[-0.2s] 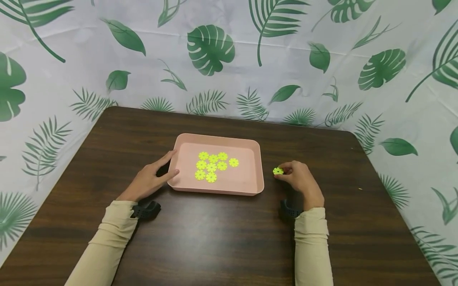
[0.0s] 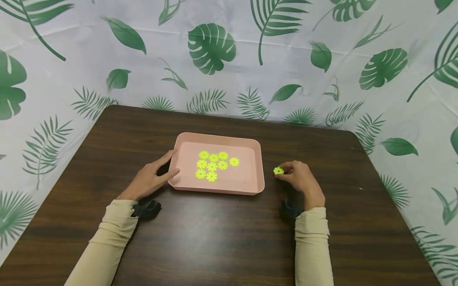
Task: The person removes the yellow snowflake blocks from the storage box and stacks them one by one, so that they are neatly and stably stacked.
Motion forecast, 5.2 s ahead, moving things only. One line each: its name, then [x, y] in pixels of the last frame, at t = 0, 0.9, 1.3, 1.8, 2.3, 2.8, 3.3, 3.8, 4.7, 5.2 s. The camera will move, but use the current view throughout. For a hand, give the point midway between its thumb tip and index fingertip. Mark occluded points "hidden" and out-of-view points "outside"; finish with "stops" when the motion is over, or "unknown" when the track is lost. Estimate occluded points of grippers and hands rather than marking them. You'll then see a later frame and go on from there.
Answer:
yellow snowflake block: [234, 161] [234, 162] [233, 163] [233, 163] [234, 163] [235, 160] [235, 156] [234, 153] [233, 149] [276, 154]
right hand: [280, 172] [234, 165] [235, 164] [233, 164] [233, 167] [235, 162] [235, 158] [234, 158] [234, 153] [275, 156]

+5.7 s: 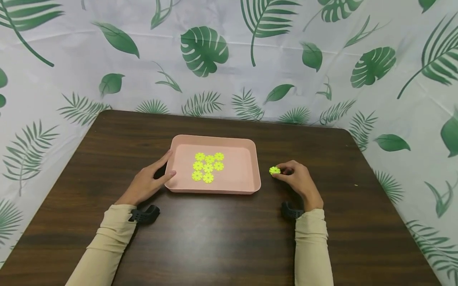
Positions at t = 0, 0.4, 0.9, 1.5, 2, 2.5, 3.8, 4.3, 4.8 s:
yellow snowflake block: [218, 166] [218, 166] [218, 166] [217, 165] [217, 164] [217, 165] [277, 168] [274, 169] [273, 169]
right hand: [277, 171] [272, 161] [226, 157] [218, 166] [218, 166] [218, 166] [280, 168] [278, 170] [278, 171]

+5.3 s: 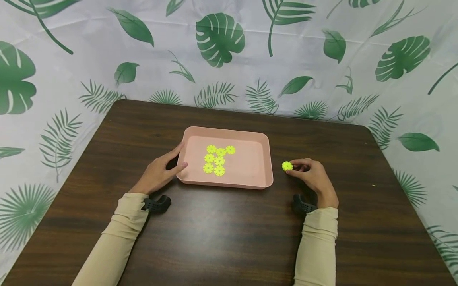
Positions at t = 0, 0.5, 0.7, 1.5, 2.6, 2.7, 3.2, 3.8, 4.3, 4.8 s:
yellow snowflake block: [219, 170] [219, 170] [219, 170] [219, 169] [220, 170] [220, 170] [230, 161] [266, 151] [289, 158] [288, 164]
right hand: [291, 167] [288, 154] [276, 146] [219, 172] [220, 172] [220, 172] [231, 164] [267, 153] [290, 159] [290, 165]

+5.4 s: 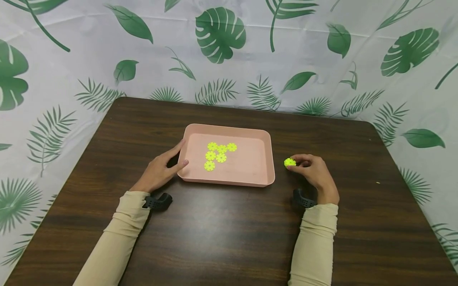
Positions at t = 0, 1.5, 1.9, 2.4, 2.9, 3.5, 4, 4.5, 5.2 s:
yellow snowflake block: [221, 157] [221, 157] [220, 157] [220, 158] [222, 158] [246, 149] [286, 149] [292, 160] [290, 161]
right hand: [292, 163] [222, 159] [221, 159] [221, 160] [222, 160] [247, 151] [288, 150] [294, 160] [292, 161]

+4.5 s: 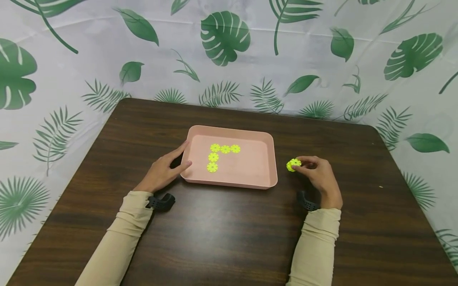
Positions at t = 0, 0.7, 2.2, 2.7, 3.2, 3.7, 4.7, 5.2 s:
yellow snowflake block: [235, 149] [235, 149] [235, 149] [235, 149] [235, 149] [237, 151] [251, 148] [289, 154]
right hand: [297, 162] [295, 163] [287, 148] [240, 146] [235, 152] [237, 152] [252, 150] [290, 155]

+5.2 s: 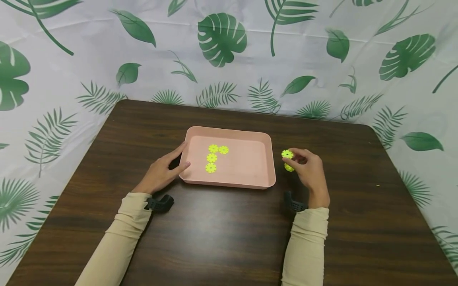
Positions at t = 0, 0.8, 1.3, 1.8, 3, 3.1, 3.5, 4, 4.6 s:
yellow snowflake block: [287, 154] [292, 163] stops
right hand: [288, 155] [294, 164] [294, 165] [296, 156] [209, 166] [209, 168] stops

